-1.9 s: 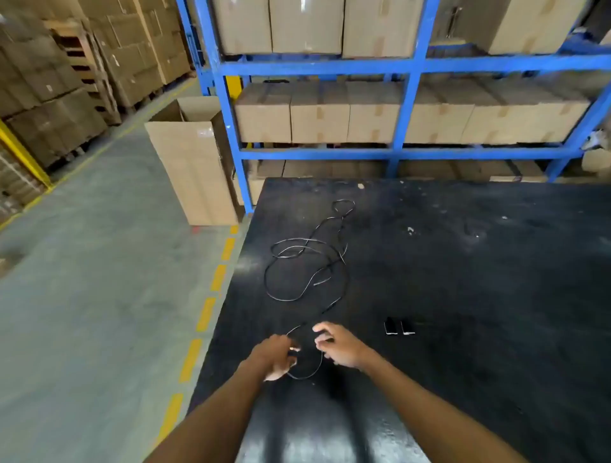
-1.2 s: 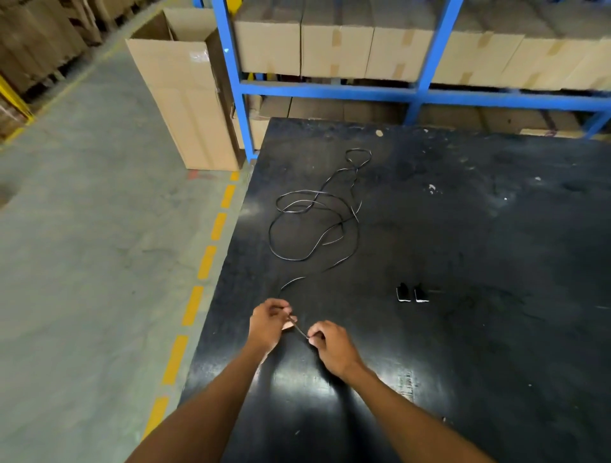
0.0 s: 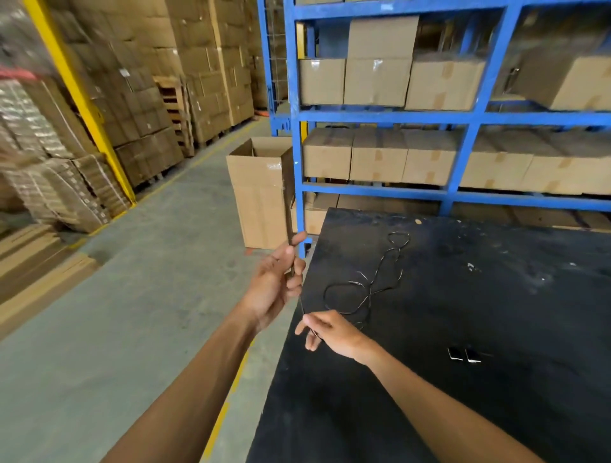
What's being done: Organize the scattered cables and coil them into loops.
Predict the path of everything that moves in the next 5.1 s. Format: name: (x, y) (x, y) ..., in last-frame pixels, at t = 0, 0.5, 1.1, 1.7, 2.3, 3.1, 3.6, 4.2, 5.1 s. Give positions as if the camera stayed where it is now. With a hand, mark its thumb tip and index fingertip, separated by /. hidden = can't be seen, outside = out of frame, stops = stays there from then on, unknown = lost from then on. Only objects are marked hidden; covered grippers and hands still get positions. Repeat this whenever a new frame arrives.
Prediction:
black cable: (355, 291) (357, 286) (328, 300) (318, 325) (297, 318) (289, 299) (329, 332) (320, 327) (295, 260)
left hand: (296, 250)/(309, 238) (298, 295)/(305, 314) (272, 238)/(293, 233) (298, 290)/(297, 313) (292, 257)/(301, 272) (270, 207)/(290, 216) (309, 245)/(309, 271) (298, 223)/(292, 240) (246, 141)/(261, 144)
right hand: (307, 316)/(302, 334) (301, 299)/(299, 313) (299, 322)/(295, 339) (336, 267)/(331, 273) (297, 315)/(293, 344) (292, 306)/(283, 328) (343, 243)/(338, 249) (320, 269)/(318, 304) (312, 298)/(321, 323)

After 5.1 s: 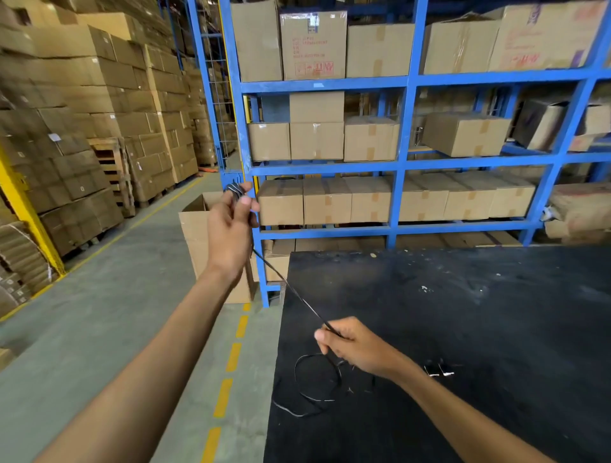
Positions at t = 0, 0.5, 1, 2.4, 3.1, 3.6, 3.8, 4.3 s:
black cable: (296, 296) (303, 303) (270, 282) (282, 214) (299, 231) (291, 203) (323, 238) (320, 210)
left hand: (242, 198)/(256, 199) (294, 284)/(300, 303) (242, 217)/(256, 211) (278, 190)/(297, 190) (287, 198)/(288, 223) (291, 196)/(297, 212) (322, 234)/(321, 257) (300, 181)/(322, 200)
right hand: (314, 331)/(325, 353) (344, 236)/(344, 255) (292, 337)/(290, 351) (307, 297)/(296, 316) (360, 218)/(351, 227) (325, 258)/(315, 284) (350, 217)/(344, 240) (344, 252)/(339, 282)

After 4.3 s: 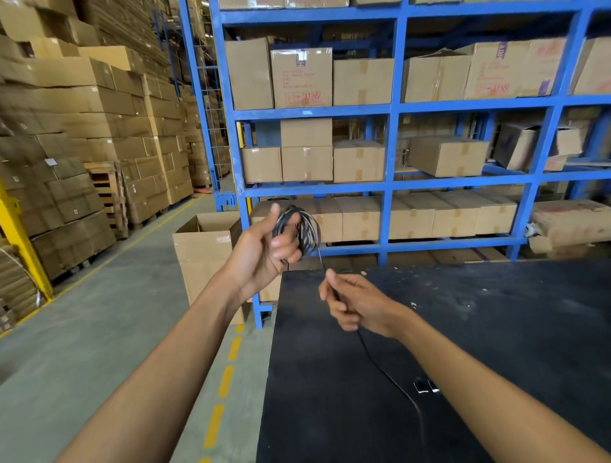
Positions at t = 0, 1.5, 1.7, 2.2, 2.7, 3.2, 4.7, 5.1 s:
black cable: (300, 231) (286, 238) (298, 270) (296, 239) (325, 251) (394, 269) (384, 244) (398, 249)
left hand: (281, 206)/(300, 223) (298, 240)/(296, 246) (300, 263)/(298, 286) (275, 219)/(292, 231) (330, 252)/(333, 260) (392, 249)/(394, 273) (375, 230)/(391, 239) (392, 234)/(410, 243)
right hand: (324, 270)/(320, 298) (291, 282)/(296, 307) (306, 270)/(310, 286) (326, 276)/(321, 293) (345, 289)/(338, 299) (401, 243)/(399, 245) (391, 257)/(388, 254) (402, 253)/(402, 244)

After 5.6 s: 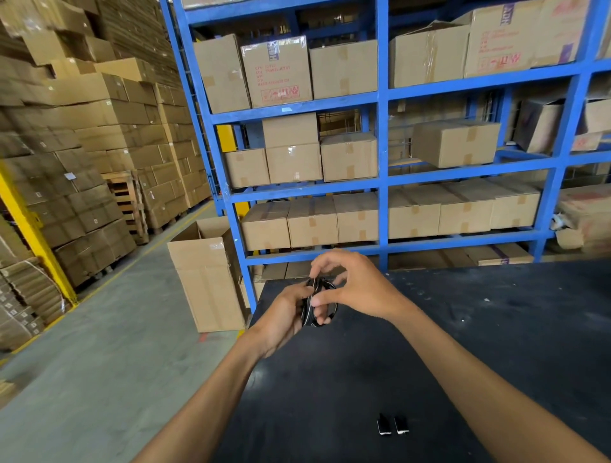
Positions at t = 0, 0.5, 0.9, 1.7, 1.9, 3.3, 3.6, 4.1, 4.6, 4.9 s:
black cable: (318, 302) (324, 299) (315, 297) (311, 284) (320, 282) (317, 288) (312, 292) (303, 301) (300, 303) (312, 297)
left hand: (315, 288)/(325, 303) (322, 275)/(329, 308) (306, 266)/(312, 294) (296, 254)/(306, 283) (305, 244)/(311, 281) (304, 248)/(301, 288) (291, 257)/(315, 286) (274, 257)/(291, 295) (259, 258)/(296, 286) (267, 261)/(306, 280)
right hand: (309, 301)/(311, 280) (318, 292)/(326, 278) (319, 280)/(323, 266) (309, 289)/(310, 274) (319, 283)/(320, 277) (314, 286)/(312, 280) (316, 290)/(315, 285) (310, 295)/(307, 286) (310, 288)/(303, 278) (324, 286)/(315, 278)

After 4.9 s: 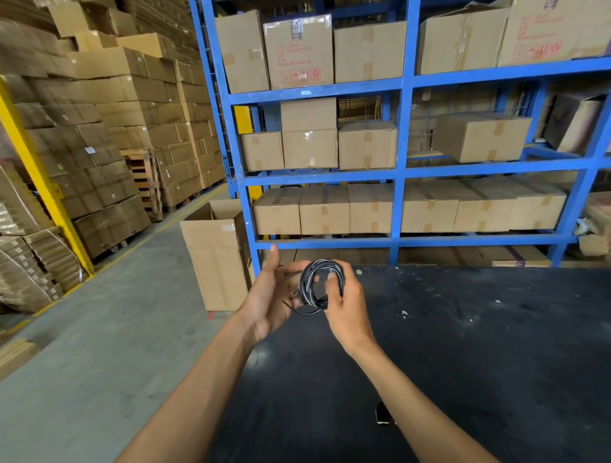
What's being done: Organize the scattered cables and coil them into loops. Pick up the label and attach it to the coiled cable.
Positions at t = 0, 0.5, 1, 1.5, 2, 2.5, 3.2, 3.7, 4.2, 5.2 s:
black cable: (320, 284) (333, 275) (326, 284) (312, 290) (332, 322) (353, 352) (346, 378) (348, 378) (344, 373) (362, 385)
small black and white label: (397, 416) (397, 416) (397, 416) (397, 416) (397, 416) (397, 416) (392, 408) (356, 354) (366, 351) (382, 363)
left hand: (277, 245)/(315, 267) (319, 317)/(322, 265) (315, 291)/(326, 279) (302, 292)/(312, 294) (321, 318)/(328, 320) (341, 343)/(342, 340) (332, 366)/(337, 363) (338, 363)/(340, 360) (334, 355)/(336, 356) (357, 356)/(355, 364)
right hand: (332, 274)/(324, 266) (344, 265)/(334, 263) (338, 275)/(331, 268) (321, 284)/(319, 277) (333, 323)/(335, 324) (361, 361)/(360, 358) (383, 399)/(376, 395) (362, 353)/(363, 348) (357, 360)/(364, 348) (374, 379)/(373, 358)

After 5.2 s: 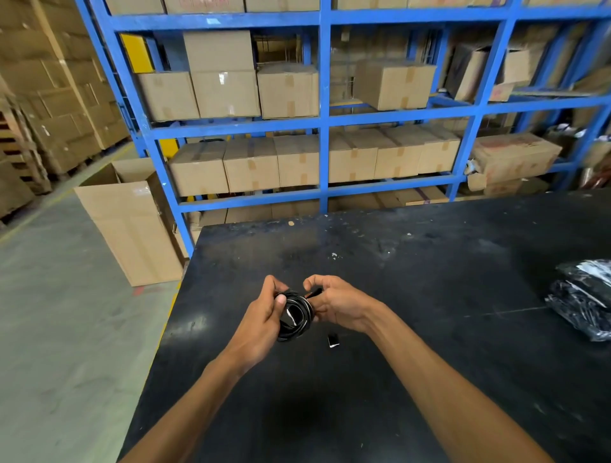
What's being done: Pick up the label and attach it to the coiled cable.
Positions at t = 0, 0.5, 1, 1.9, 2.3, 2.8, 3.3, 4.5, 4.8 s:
black cable: (294, 315) (295, 303) (293, 297) (291, 303) (294, 302) (298, 306) (302, 305) (300, 294) (298, 290)
small black and white label: (311, 293) (302, 279) (296, 268) (293, 290) (296, 285) (299, 289) (304, 286) (304, 275) (304, 275)
left hand: (288, 290)/(287, 298) (283, 281)/(285, 279) (283, 279)/(281, 278) (287, 284)/(280, 289) (293, 284)/(286, 286) (294, 286)/(292, 287) (292, 278)/(298, 289) (293, 276)/(294, 278) (297, 277)/(293, 272)
right hand: (306, 309)/(303, 291) (298, 282)/(298, 269) (293, 265)/(291, 264) (296, 291)/(291, 274) (300, 309)/(305, 275) (300, 288)/(303, 290) (308, 273)/(310, 278) (302, 274)/(297, 273) (305, 274)/(300, 270)

